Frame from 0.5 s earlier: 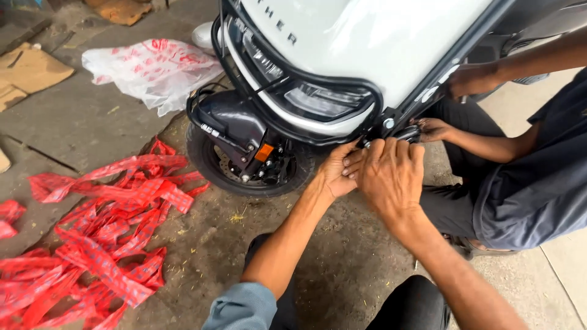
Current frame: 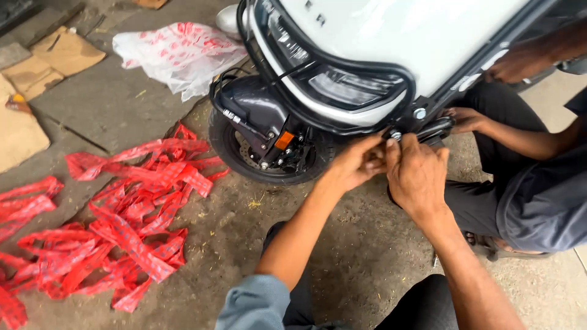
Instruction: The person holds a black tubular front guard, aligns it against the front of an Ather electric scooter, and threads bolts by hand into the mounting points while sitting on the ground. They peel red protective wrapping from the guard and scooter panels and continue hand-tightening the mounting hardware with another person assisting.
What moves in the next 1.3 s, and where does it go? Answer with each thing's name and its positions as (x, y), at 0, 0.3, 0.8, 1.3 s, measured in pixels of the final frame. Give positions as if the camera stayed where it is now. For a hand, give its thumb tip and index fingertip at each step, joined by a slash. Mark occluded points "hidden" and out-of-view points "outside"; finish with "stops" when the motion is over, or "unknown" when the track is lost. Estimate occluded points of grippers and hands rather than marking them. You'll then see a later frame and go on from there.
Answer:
silver mounting bolt: (395, 136) (411, 126) stops
left hand: (377, 137)/(380, 145) (301, 105)/(310, 109) (298, 104)/(295, 117) (319, 78)/(305, 65)
right hand: (399, 144)/(409, 158) (378, 232)/(385, 243) (349, 289)/(352, 288) (352, 296)/(356, 299)

